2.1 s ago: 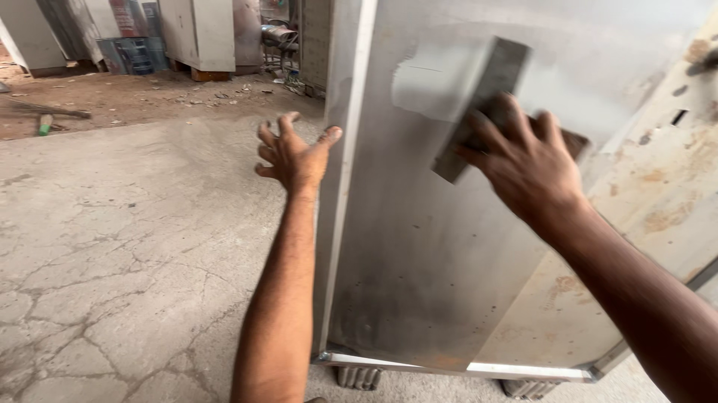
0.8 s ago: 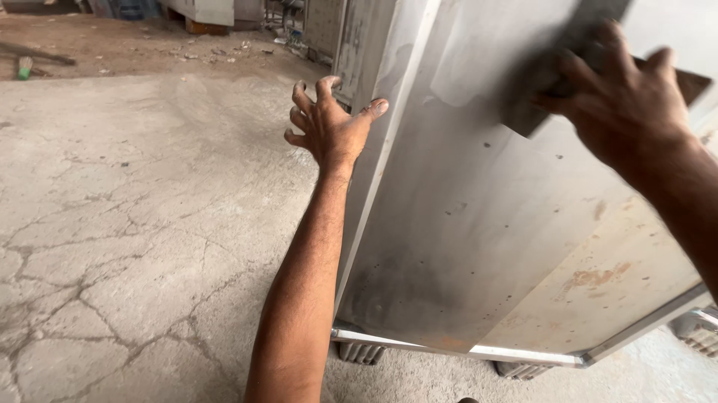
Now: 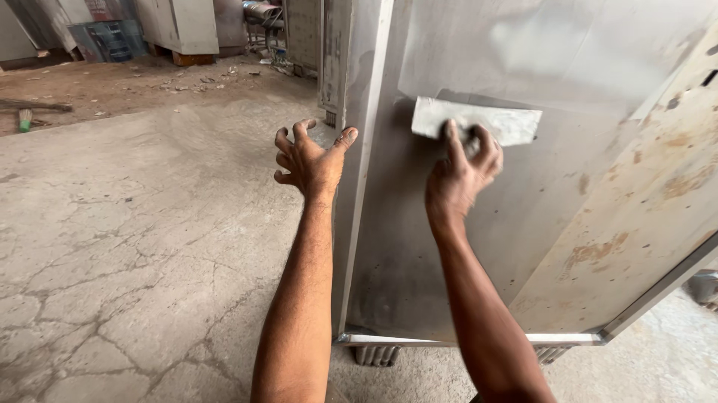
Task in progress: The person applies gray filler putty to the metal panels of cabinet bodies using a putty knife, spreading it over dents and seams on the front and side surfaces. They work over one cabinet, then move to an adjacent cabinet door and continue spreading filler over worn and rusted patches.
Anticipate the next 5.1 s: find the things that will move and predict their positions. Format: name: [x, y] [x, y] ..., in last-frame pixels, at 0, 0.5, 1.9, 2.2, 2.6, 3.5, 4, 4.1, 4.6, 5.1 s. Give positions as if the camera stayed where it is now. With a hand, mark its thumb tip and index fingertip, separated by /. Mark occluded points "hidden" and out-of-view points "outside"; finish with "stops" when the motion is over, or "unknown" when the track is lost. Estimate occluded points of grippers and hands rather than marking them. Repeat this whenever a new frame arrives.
wide metal putty knife: [476, 121] [455, 190] [682, 198] [537, 260] [503, 276] [463, 132] [617, 155] [647, 159] [607, 299] [442, 233]
left hand: [357, 135]/[311, 125] [360, 137]/[315, 128] [335, 144]/[300, 135] [341, 142]/[303, 138] [348, 161]/[313, 157] [351, 168]/[310, 156] [338, 169]/[299, 157] [336, 167]/[296, 159] [321, 203]/[292, 205] [333, 249]/[298, 245]
right hand: [450, 177]/[445, 129] [446, 227]/[423, 200] [667, 241]/[642, 215] [536, 280]/[538, 282] [497, 302]/[502, 284] [495, 190]/[449, 168] [641, 208]/[587, 191] [666, 207]/[614, 194] [590, 323]/[611, 291] [434, 280]/[423, 242]

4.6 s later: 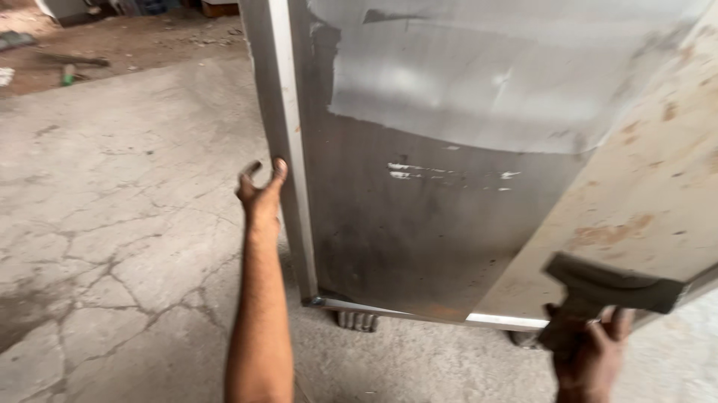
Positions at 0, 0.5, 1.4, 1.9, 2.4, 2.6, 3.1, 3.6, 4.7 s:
wide metal putty knife: [608, 291] [408, 201] [385, 154] [504, 177] [607, 186] [634, 247] [450, 194] [382, 144] [635, 230]
left hand: [283, 161]/[260, 162] [303, 210]/[272, 204] [318, 209]/[282, 192] [304, 210]/[261, 187] [298, 210]/[260, 183] [306, 201]/[289, 188] [348, 241]/[359, 238] [330, 230]/[340, 227] [340, 239]/[349, 220]
right hand: [581, 317]/[616, 283] [397, 252]/[384, 209] [397, 213]/[367, 191] [512, 225]/[471, 210] [601, 228]/[567, 214] [606, 264]/[582, 248] [443, 245]/[413, 225] [400, 204]/[368, 182] [621, 264]/[592, 248]

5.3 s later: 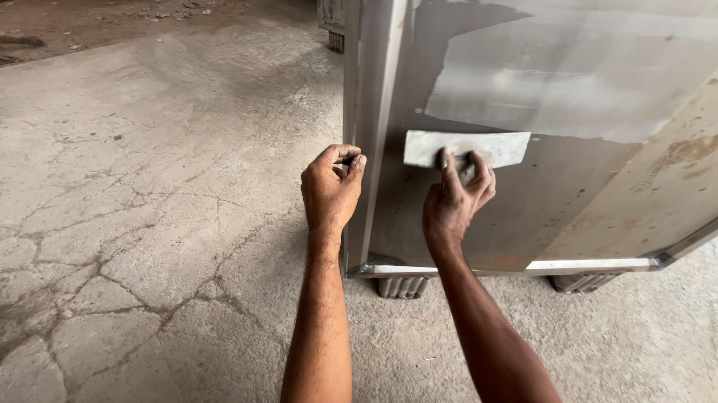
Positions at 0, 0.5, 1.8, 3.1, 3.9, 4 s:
wide metal putty knife: [467, 150] [462, 212] [599, 172] [412, 151] [613, 174] [676, 182]
left hand: [363, 158]/[357, 153] [375, 164]/[362, 171] [350, 170]/[323, 174] [366, 171]/[348, 185] [348, 175]/[331, 180] [346, 174]/[328, 180]
right hand: [446, 196]/[440, 155] [449, 241]/[437, 212] [608, 192]/[568, 193] [428, 201]/[407, 180] [630, 227]/[592, 206] [680, 241]/[657, 229]

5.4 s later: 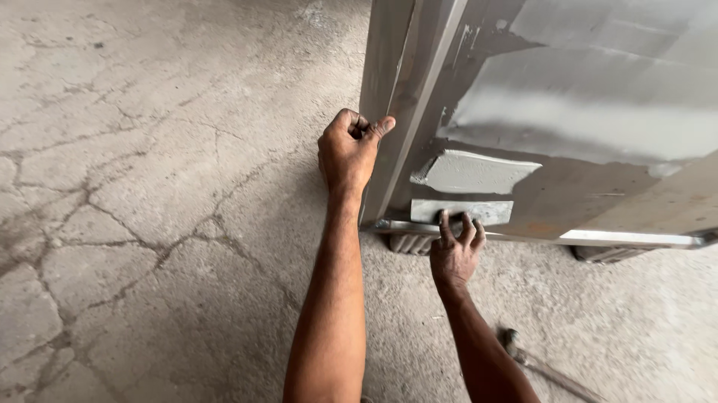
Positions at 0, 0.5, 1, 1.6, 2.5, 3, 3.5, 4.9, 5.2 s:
wide metal putty knife: [461, 212] [511, 195] [444, 162] [548, 183] [656, 256] [511, 202] [420, 176] [518, 278] [446, 252]
left hand: [395, 121]/[368, 135] [396, 130]/[372, 144] [395, 132]/[373, 146] [378, 134]/[359, 144] unknown
right hand: [441, 238]/[444, 210] [504, 236]/[490, 207] [453, 201]/[431, 184] [550, 218]/[518, 205] [629, 258]/[625, 237] [491, 238]/[472, 219] [450, 193]/[432, 177] [544, 306]/[528, 273] [446, 296]/[439, 261]

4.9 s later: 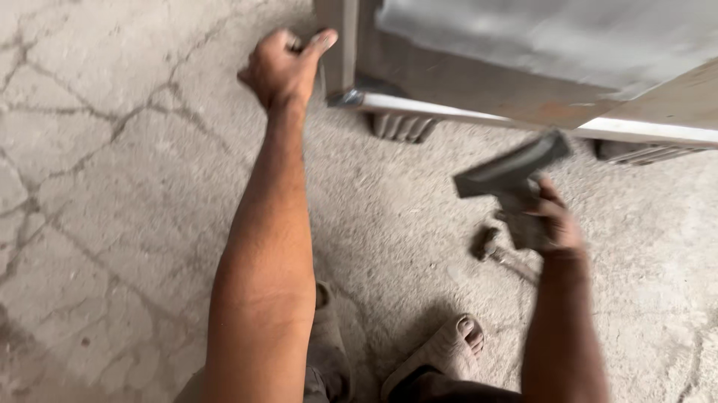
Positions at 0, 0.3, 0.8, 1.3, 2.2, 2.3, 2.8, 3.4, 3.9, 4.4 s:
wide metal putty knife: [514, 174] [432, 138] [444, 75] [472, 80] [590, 91] [616, 95] [629, 129] [433, 27] [569, 74] [704, 157]
left hand: [333, 36]/[303, 57] [339, 33]/[310, 51] [345, 55]/[319, 71] [351, 48]/[327, 60] [336, 49]/[311, 60] [332, 50]/[308, 61] [333, 47]/[311, 61] [340, 47]/[328, 55] [365, 47]/[338, 55] [346, 54]/[323, 66]
right hand: [535, 206]/[528, 169] [425, 189]/[422, 148] [412, 109]/[416, 59] [444, 126]/[422, 97] [570, 141]/[544, 117] [594, 151]/[565, 125] [588, 166]/[578, 150] [448, 97]/[414, 64] [543, 125]/[538, 104] [669, 193]/[656, 163]

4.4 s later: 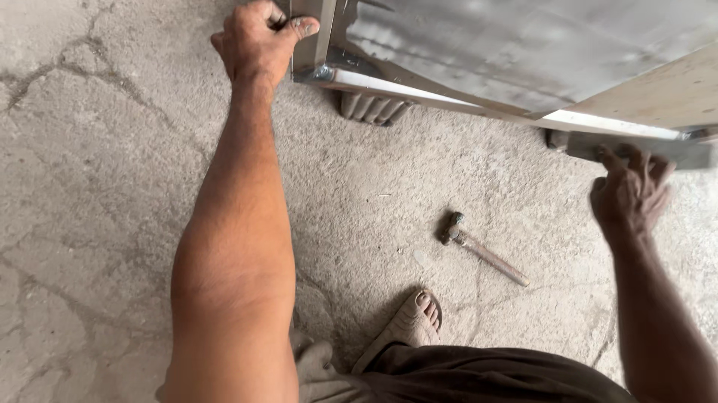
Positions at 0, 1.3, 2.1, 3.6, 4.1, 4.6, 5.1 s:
wide metal putty knife: [637, 150] [406, 13] [461, 35] [450, 24] outside [470, 8] outside
left hand: [317, 23]/[289, 35] [273, 50]/[254, 46] [258, 52]/[249, 49] [328, 71]/[313, 56] [314, 67]/[306, 51] [291, 66]/[289, 55] [285, 64]/[286, 55]
right hand: [607, 181]/[598, 153] [402, 86]/[385, 59] [450, 106]/[432, 78] [436, 97]/[423, 74] [416, 62]/[399, 37] [459, 82]/[436, 52] [417, 64]/[400, 36]

